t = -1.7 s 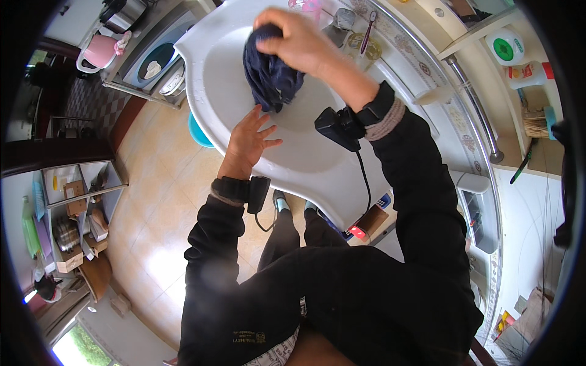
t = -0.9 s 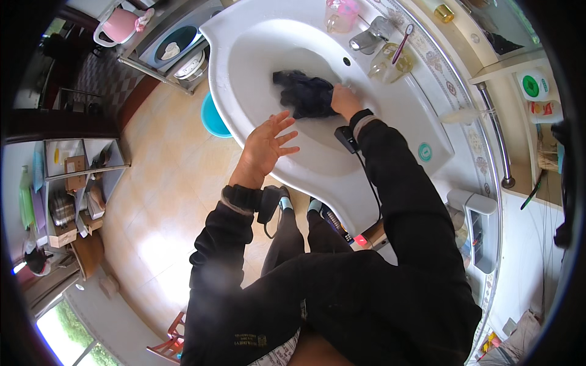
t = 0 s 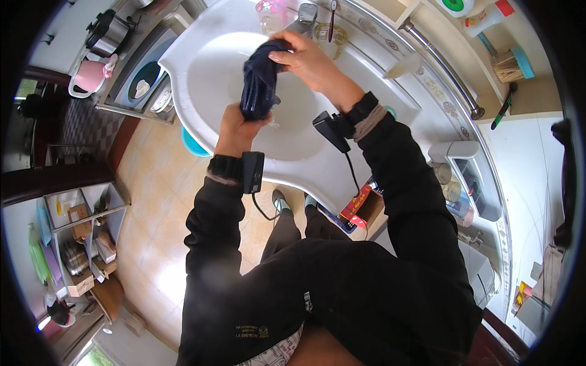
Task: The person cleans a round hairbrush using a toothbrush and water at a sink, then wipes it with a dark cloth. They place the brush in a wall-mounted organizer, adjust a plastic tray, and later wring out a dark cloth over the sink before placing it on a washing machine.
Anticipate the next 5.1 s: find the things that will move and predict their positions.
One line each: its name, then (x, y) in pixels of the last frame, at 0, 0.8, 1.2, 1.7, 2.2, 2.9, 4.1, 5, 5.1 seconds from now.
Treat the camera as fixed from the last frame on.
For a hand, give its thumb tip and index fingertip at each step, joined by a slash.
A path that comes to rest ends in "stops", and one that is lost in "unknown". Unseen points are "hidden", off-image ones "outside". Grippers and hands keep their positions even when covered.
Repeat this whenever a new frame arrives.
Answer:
dark navy cloth: (260, 80) (273, 99) (280, 108) (271, 99) (261, 90) (284, 96) (309, 96) (165, 150) (156, 189)
left hand: (252, 101)/(263, 97) (288, 118)/(284, 103) (290, 129)/(282, 106) (254, 99)/(286, 95) (278, 102)/(281, 94) (299, 113)/(282, 110) (321, 113)/(312, 116) (166, 167)/(176, 157) (158, 198)/(165, 193)
right hand: (270, 55)/(265, 47) (264, 77)/(266, 79) (265, 96)/(278, 93) (304, 59)/(266, 61) (238, 73)/(245, 58) (273, 87)/(283, 83) (295, 80)/(303, 86) (182, 127)/(178, 101) (191, 168)/(184, 154)

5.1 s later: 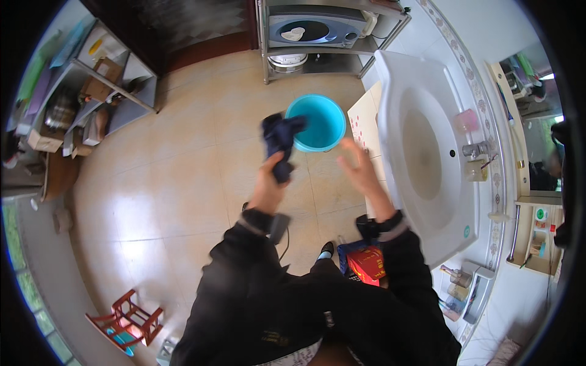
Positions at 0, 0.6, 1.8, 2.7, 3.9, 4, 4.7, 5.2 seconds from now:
dark navy cloth: (280, 142) (164, 195) (207, 135) (269, 100) (191, 49) (173, 67) (104, 222) (122, 284)
turquoise plastic bucket: (317, 123) (317, 123) (322, 184) (320, 162) stops
left hand: (278, 153)/(284, 155) (159, 198)/(166, 202) (201, 142)/(203, 144) (261, 108)/(260, 97) (174, 74)/(168, 70) (155, 93)/(149, 93) (102, 218)/(90, 212) (130, 297)/(127, 300)
right hand: (342, 161)/(345, 144) (296, 156)/(307, 139) (314, 214)/(315, 215) (262, 106)/(264, 105) (194, 33)/(192, 38) (176, 48)/(173, 57) (113, 214)/(118, 214) (107, 279)/(111, 284)

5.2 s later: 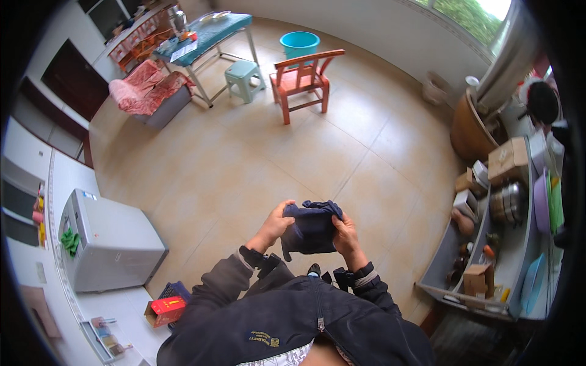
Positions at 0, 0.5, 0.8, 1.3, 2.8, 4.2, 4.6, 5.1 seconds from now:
dark navy cloth: (310, 227) (243, 146) (232, 128) (223, 101) (124, 191) (73, 228) (69, 239) (76, 238)
green cloth: (70, 242) (70, 242) (70, 242) (70, 242) (70, 242) (70, 242) (70, 242) (65, 260)
left hand: (292, 221)/(296, 202) (219, 165)/(220, 158) (208, 147)/(206, 140) (194, 110)/(190, 107) (113, 216)/(112, 219) (74, 251)/(76, 255) (61, 270)/(61, 273) (72, 266)/(72, 267)
right hand: (332, 214)/(325, 205) (279, 128)/(271, 129) (269, 119)/(268, 124) (261, 100)/(265, 94) (140, 146)/(141, 145) (67, 197)/(70, 196) (52, 222)/(55, 221) (77, 210)/(74, 215)

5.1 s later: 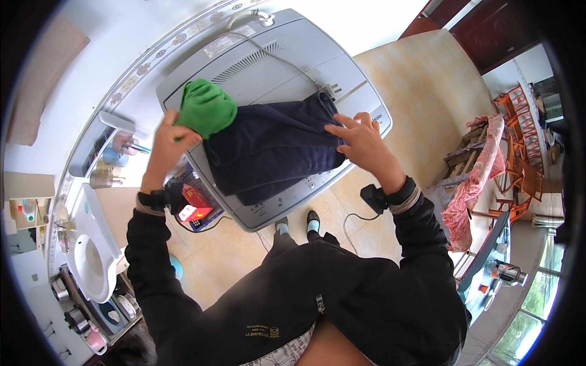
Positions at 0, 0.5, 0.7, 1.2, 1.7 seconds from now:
dark navy cloth: (273, 148) (271, 147) (270, 148) (274, 150) (299, 140)
green cloth: (206, 107) (204, 82) stops
left hand: (196, 139)/(193, 134) (211, 123)/(208, 105) (231, 164)/(232, 144) (238, 194)/(240, 180) (315, 197)/(319, 173)
right hand: (342, 150)/(333, 133) (298, 149)/(290, 135) (299, 141)/(292, 135) (307, 172)/(296, 157) (356, 151)/(355, 129)

